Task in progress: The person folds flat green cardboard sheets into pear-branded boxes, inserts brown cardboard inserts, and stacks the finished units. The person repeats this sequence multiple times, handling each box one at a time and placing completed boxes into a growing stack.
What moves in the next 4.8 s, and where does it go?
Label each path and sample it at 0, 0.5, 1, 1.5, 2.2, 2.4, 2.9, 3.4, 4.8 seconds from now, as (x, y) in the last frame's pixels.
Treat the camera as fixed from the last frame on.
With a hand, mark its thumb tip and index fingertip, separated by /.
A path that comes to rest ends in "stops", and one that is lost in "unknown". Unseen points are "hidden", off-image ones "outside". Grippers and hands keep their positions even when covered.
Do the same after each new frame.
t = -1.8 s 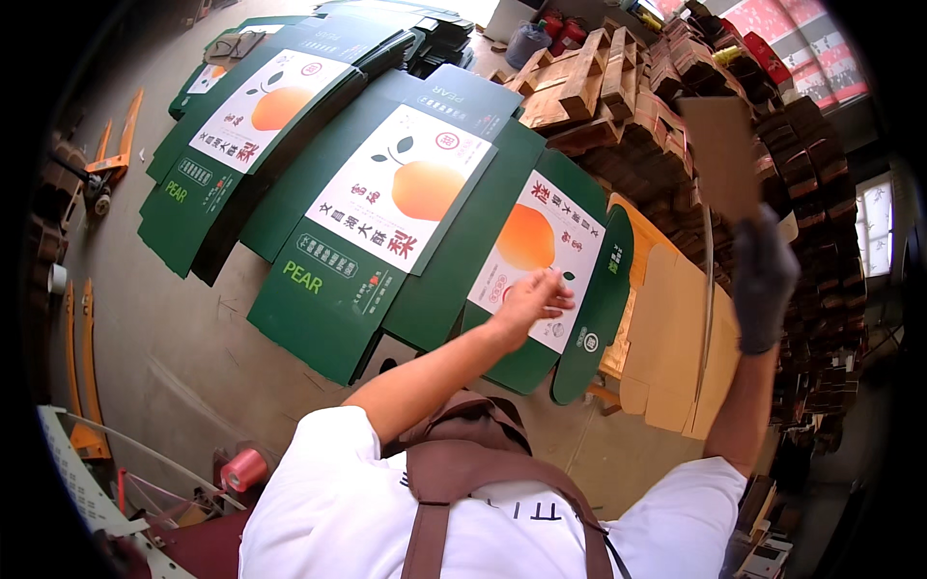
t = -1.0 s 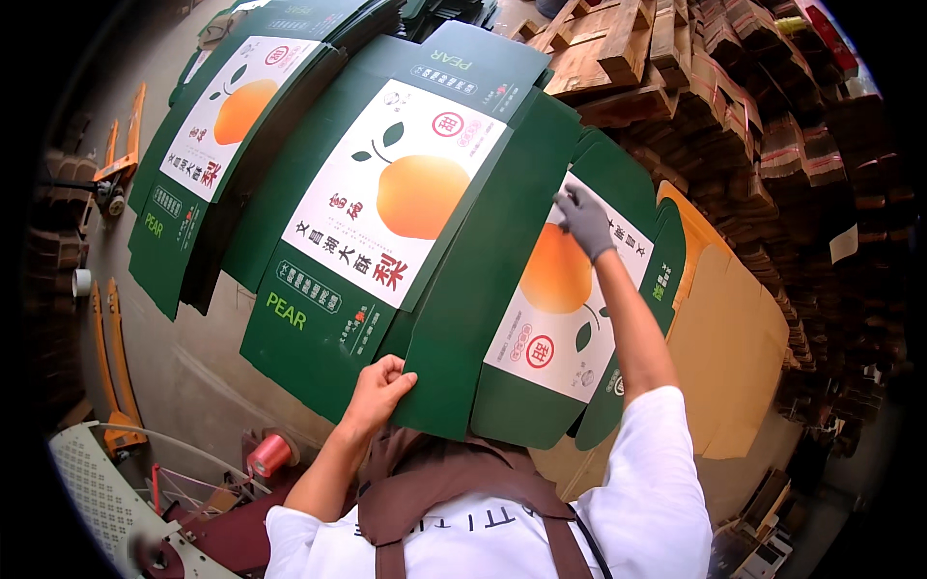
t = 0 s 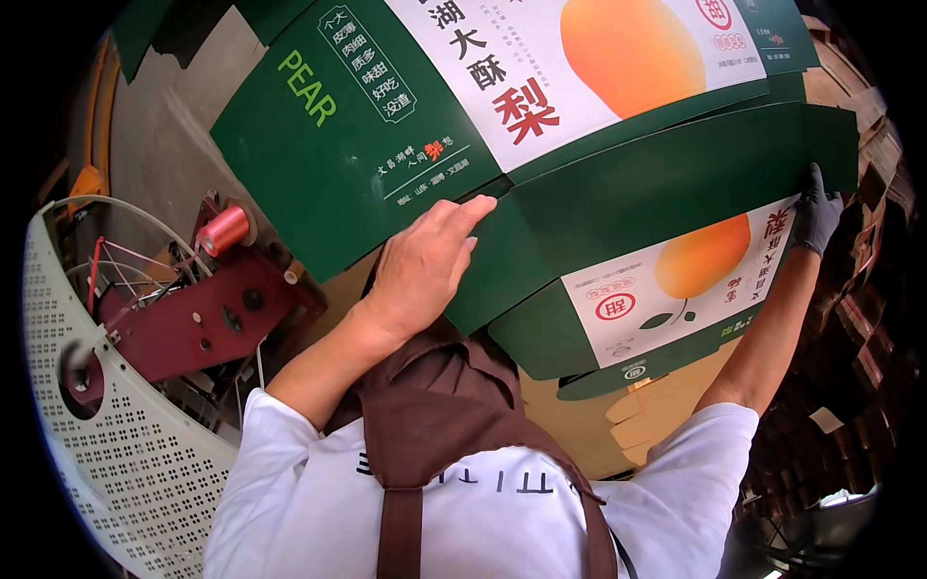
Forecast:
green pear-print box sheet with rounded flaps: (666, 261) (671, 271) (674, 273) (678, 276) (666, 254) (666, 252) (665, 250) (662, 246) (649, 245)
green PEAR box sheet with square flaps: (543, 51) (545, 58) (548, 59) (548, 62) (587, 19) (589, 18) (586, 19) (593, 16) (596, 4)
left hand: (465, 242)/(485, 204) (472, 233)/(503, 192) (473, 230)/(505, 189) (471, 230)/(506, 189) (467, 233)/(498, 193) (466, 234)/(496, 193) (464, 235)/(494, 194) (486, 221)/(508, 184) (503, 48)/(521, 16)
right hand: (813, 164)/(814, 169) (813, 157)/(812, 161) (813, 159)/(812, 166) (811, 158)/(810, 165) (798, 153)/(811, 167) (796, 151)/(809, 165) (790, 146)/(805, 160) (786, 143)/(800, 157) (720, 20)/(744, 12)

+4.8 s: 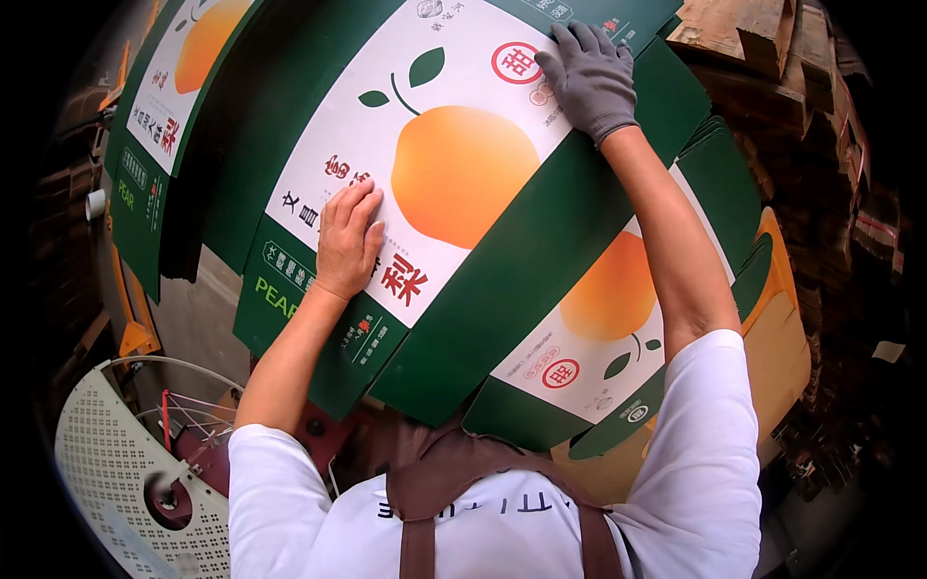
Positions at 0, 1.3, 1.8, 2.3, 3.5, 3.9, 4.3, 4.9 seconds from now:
green pear-print box sheet with rounded flaps: (597, 301) (616, 301) stops
green PEAR box sheet with square flaps: (181, 65) (181, 65) (188, 61) (209, 168) (426, 151) (418, 148) stops
green pear-print box sheet with rounded flaps: (775, 347) (775, 347) (775, 347) (775, 347) (775, 347) (775, 347) (738, 431) (755, 479)
left hand: (380, 223)/(378, 191) (362, 213)/(358, 178) (189, 220)/(176, 196) (251, 373)/(240, 350) (412, 373)/(415, 361) (613, 429)/(614, 415) (640, 405)/(636, 402) (665, 480)/(660, 479)
right hand: (543, 56)/(563, 24) (395, 259)/(414, 217) (400, 248)/(424, 206) (317, 201)/(339, 177) (576, 352)/(580, 339) (645, 431)/(646, 431) (652, 434)/(640, 433) (765, 522)/(770, 517)

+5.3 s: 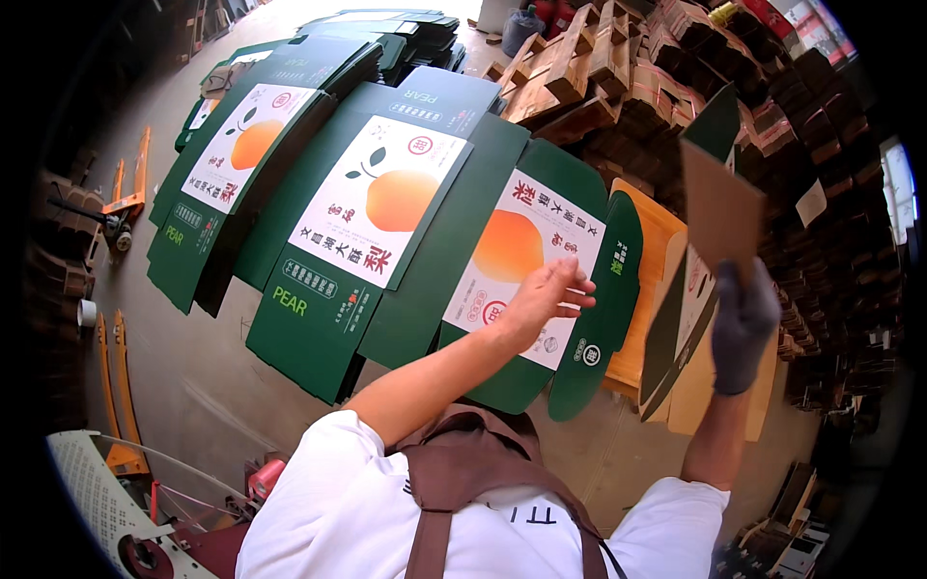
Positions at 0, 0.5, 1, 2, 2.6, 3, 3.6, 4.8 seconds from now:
green PEAR box sheet with square flaps: (377, 195) (377, 195) (377, 195) (382, 241) (383, 241) (384, 241) (371, 230) (381, 194)
green pear-print box sheet with rounded flaps: (702, 253) (536, 265) (536, 301) (565, 285) (569, 282) (570, 281) (555, 286) (530, 271)
left hand: (570, 262)/(580, 286) (426, 327)/(426, 326) (410, 353)/(407, 356) (399, 331)/(397, 300) (399, 330)/(398, 298) (399, 328)/(398, 298) (399, 332)/(399, 303) (399, 339)/(398, 311)
right hand: (736, 279)/(744, 250) (488, 293)/(494, 270) (555, 165)/(570, 168) (552, 134)/(567, 134) (567, 136)/(564, 127) (563, 134)/(566, 131) (548, 143)/(559, 142) (526, 150)/(542, 144)

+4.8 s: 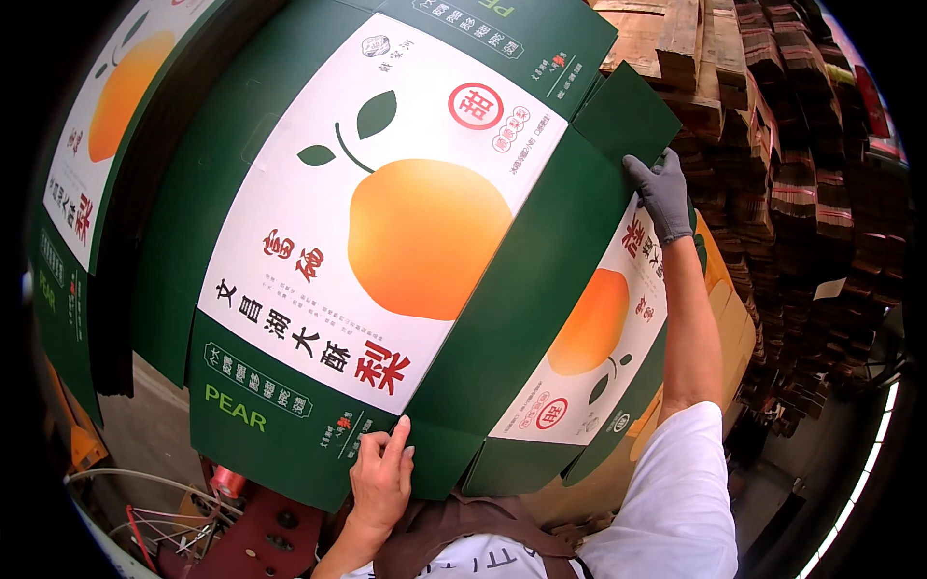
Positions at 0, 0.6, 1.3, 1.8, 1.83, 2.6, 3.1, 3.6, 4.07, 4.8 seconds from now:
fanned stack of brown cardboard sheets: (731, 333) (731, 333) (731, 333) (731, 333) (731, 333) (731, 333) (731, 333) (731, 333) (701, 395) (703, 389)
left hand: (408, 453)/(405, 420) (409, 451)/(405, 419) (411, 453)/(408, 423) (414, 441)/(412, 410) (414, 440)/(412, 409) (367, 450)/(360, 436) (583, 487)/(585, 478) (625, 459)/(623, 454) (662, 454)/(668, 446) (672, 418)/(670, 410)
right hand: (628, 156)/(646, 149) (585, 156)/(594, 131) (520, 82)/(534, 57) (425, 217)/(451, 163) (415, 232)/(440, 177) (375, 388)/(396, 326) (595, 506)/(595, 493) (646, 469)/(633, 459) (671, 448)/(661, 440) (677, 441)/(670, 433)

